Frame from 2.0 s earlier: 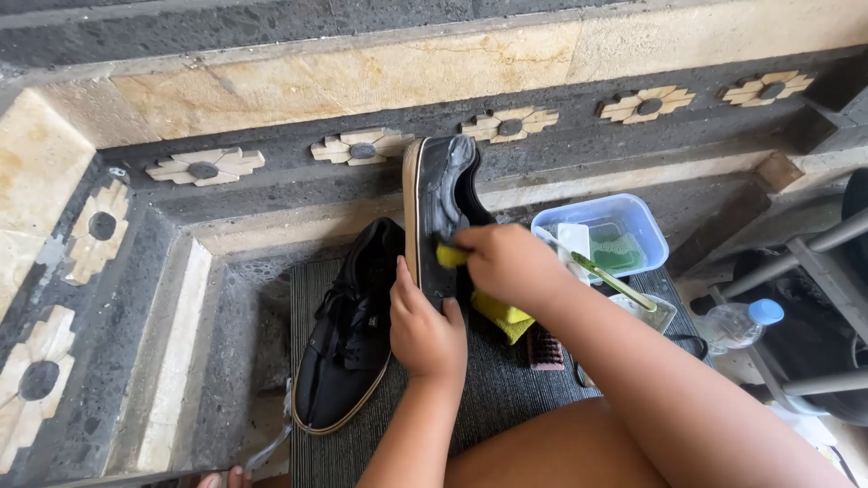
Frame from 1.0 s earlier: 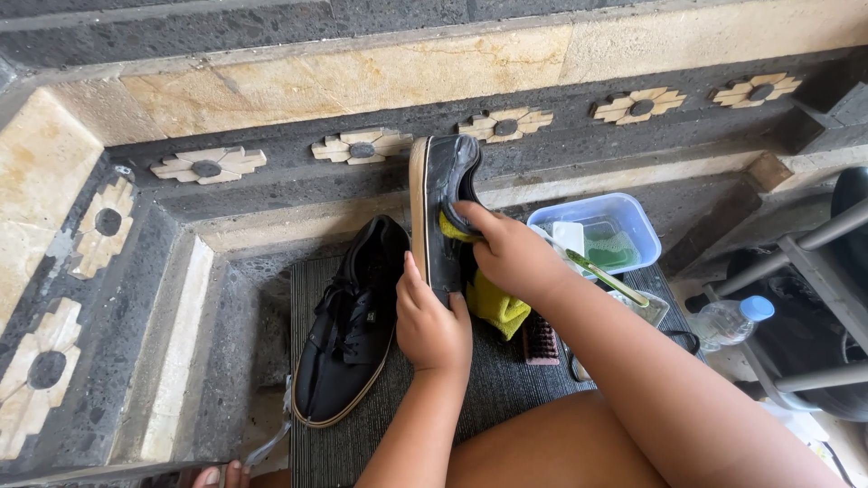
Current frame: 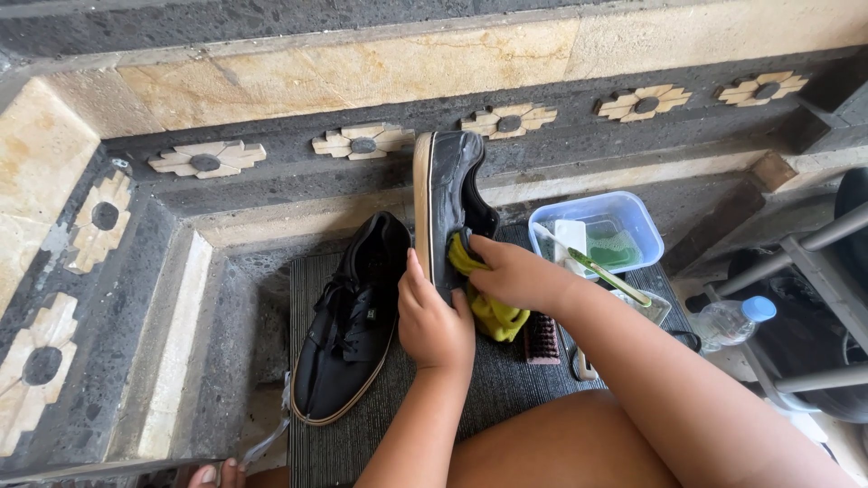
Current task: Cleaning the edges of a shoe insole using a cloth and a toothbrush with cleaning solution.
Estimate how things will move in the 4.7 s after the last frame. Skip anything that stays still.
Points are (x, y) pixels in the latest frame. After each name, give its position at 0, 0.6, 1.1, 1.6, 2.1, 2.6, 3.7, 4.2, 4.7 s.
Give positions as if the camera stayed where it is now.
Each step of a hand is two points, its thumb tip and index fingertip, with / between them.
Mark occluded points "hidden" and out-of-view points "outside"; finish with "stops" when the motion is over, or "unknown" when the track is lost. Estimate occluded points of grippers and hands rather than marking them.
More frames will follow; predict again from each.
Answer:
yellow cloth with gray edge: (494, 306) (508, 281) (507, 240) (509, 275) (499, 312) (500, 266) (510, 290) (512, 308) (501, 319)
left hand: (454, 295)/(407, 253) (462, 294)/(417, 253) (469, 291)/(428, 252) (464, 293)/(422, 252) (437, 296)/(393, 255) (453, 292)/(409, 253) (470, 292)/(426, 253) (476, 292)/(426, 257) (455, 294)/(415, 258)
right hand: (470, 276)/(465, 242) (508, 227)/(490, 211) (492, 147)/(470, 138) (486, 205)/(457, 190) (466, 281)/(426, 276) (480, 186)/(454, 171) (490, 219)/(466, 202) (492, 254)/(456, 250) (476, 242)/(458, 213)

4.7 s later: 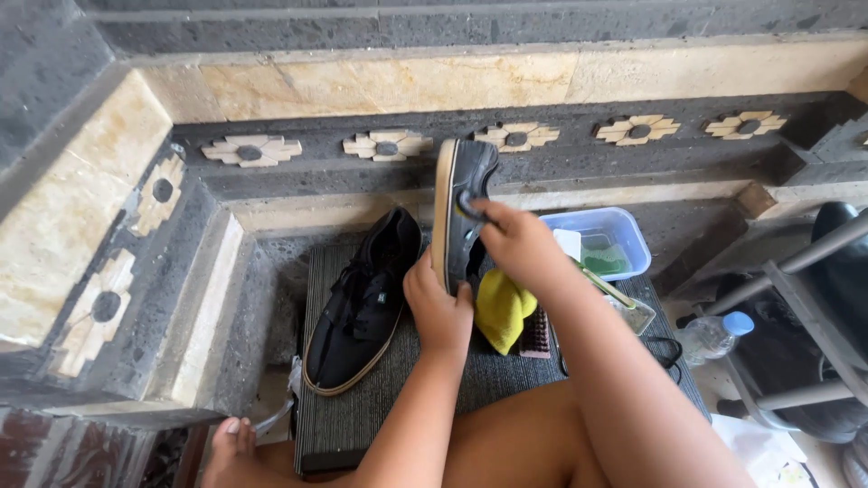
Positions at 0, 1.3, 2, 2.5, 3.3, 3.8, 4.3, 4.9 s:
black sneaker with tan sole: (458, 217) (476, 228) (475, 221) stops
yellow cloth with gray edge: (502, 302) (510, 298) (520, 315) (533, 333) (513, 317) (514, 343) stops
green and white toothbrush: (591, 277) (591, 277) (591, 277) (591, 277) (591, 277) (591, 277) (567, 253) (575, 243)
left hand: (461, 285)/(428, 249) (484, 297)/(445, 250) stops
right hand: (484, 232)/(470, 209) (491, 233)/(465, 206) (506, 258)/(472, 257) (539, 274)/(533, 268) (510, 249)/(525, 250) (491, 278)/(494, 283) (566, 267)/(576, 257) (584, 255)/(581, 246)

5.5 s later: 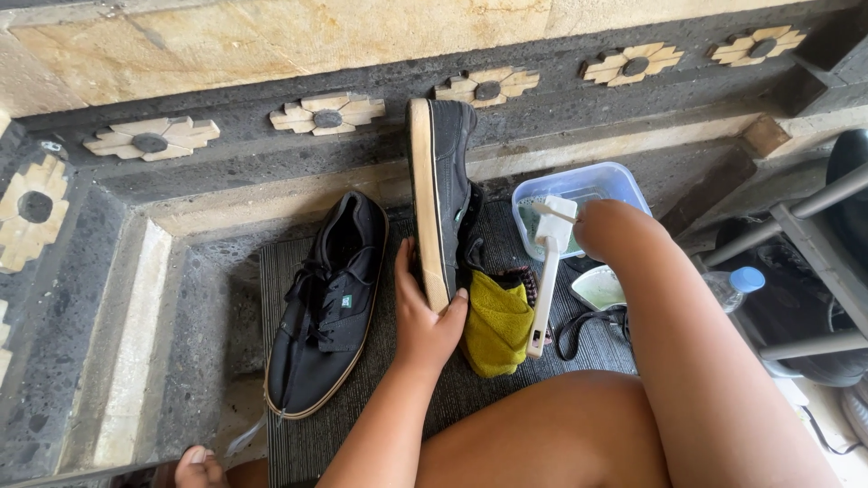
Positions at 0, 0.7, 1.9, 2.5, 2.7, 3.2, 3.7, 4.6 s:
green and white toothbrush: (571, 221) (476, 236) (491, 250) (492, 244) (500, 238) (495, 247) (501, 246) (503, 238)
left hand: (460, 294)/(403, 243) (440, 296)/(397, 242) (453, 297)/(400, 245) (452, 300)/(402, 247) (453, 300)/(403, 247) (459, 301)/(404, 241) stops
right hand: (587, 228)/(585, 225) (454, 227)/(483, 254) (452, 270)/(498, 271) (448, 269)/(493, 267) (460, 257)/(500, 262) (452, 269)/(491, 271) (459, 266)/(496, 273) (458, 257)/(500, 264)

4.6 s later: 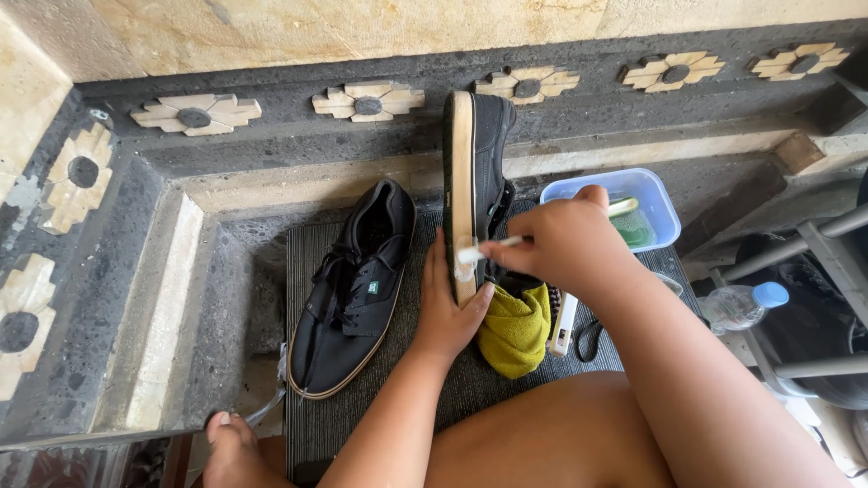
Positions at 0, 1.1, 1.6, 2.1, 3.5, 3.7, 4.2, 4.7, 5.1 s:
green and white toothbrush: (540, 233) (538, 242) (543, 230) (533, 224) (549, 217) (548, 211) (546, 212) (556, 208) (525, 195)
right hand: (491, 250)/(532, 259) (491, 265)/(531, 266) (494, 244)/(533, 254) (481, 230)/(519, 245) (507, 217)/(515, 225) (508, 207)/(514, 213) (503, 214)/(511, 220) (514, 202)/(522, 211) (532, 208)/(518, 188)

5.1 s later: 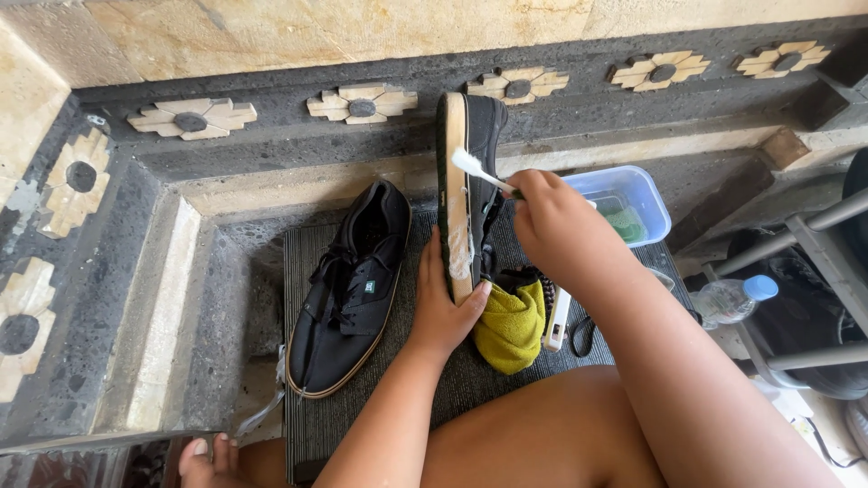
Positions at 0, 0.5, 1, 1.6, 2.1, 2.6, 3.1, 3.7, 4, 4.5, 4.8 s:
yellow cloth with gray edge: (509, 324) (509, 324) (509, 324) (509, 324) (509, 324) (509, 324) (509, 324) (509, 324) (509, 324) (514, 341) (521, 328)
green and white toothbrush: (518, 194) (507, 182) (511, 184) (502, 192) (504, 211) (506, 221) (516, 178) (572, 215) (595, 246) stops
right hand: (525, 206)/(511, 187) (508, 188)/(503, 175) (512, 189)/(512, 194) (503, 197)/(505, 209) (508, 218)/(512, 228) (509, 229)/(514, 239) (508, 191)/(517, 197) (586, 241)/(587, 222) (513, 259)/(515, 246) (488, 287)/(493, 276) (507, 259)/(505, 257)

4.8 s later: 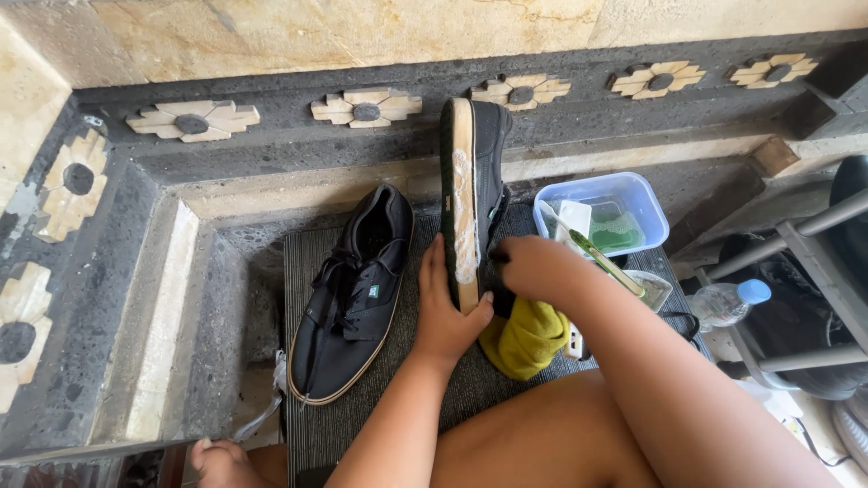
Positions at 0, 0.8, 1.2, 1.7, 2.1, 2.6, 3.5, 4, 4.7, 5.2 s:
yellow cloth with gray edge: (523, 332) (520, 278) (555, 325) (526, 296) (561, 325) (561, 331) (530, 255) (540, 281) (531, 282) (527, 239)
right hand: (508, 264)/(505, 261) (502, 200)/(491, 153) (521, 258)/(490, 227) (510, 225)/(489, 176) (529, 256)/(486, 229) (519, 280)/(478, 273) (484, 192)/(456, 157) (500, 225)/(466, 197) (500, 332)/(470, 331) (495, 150)/(461, 110)

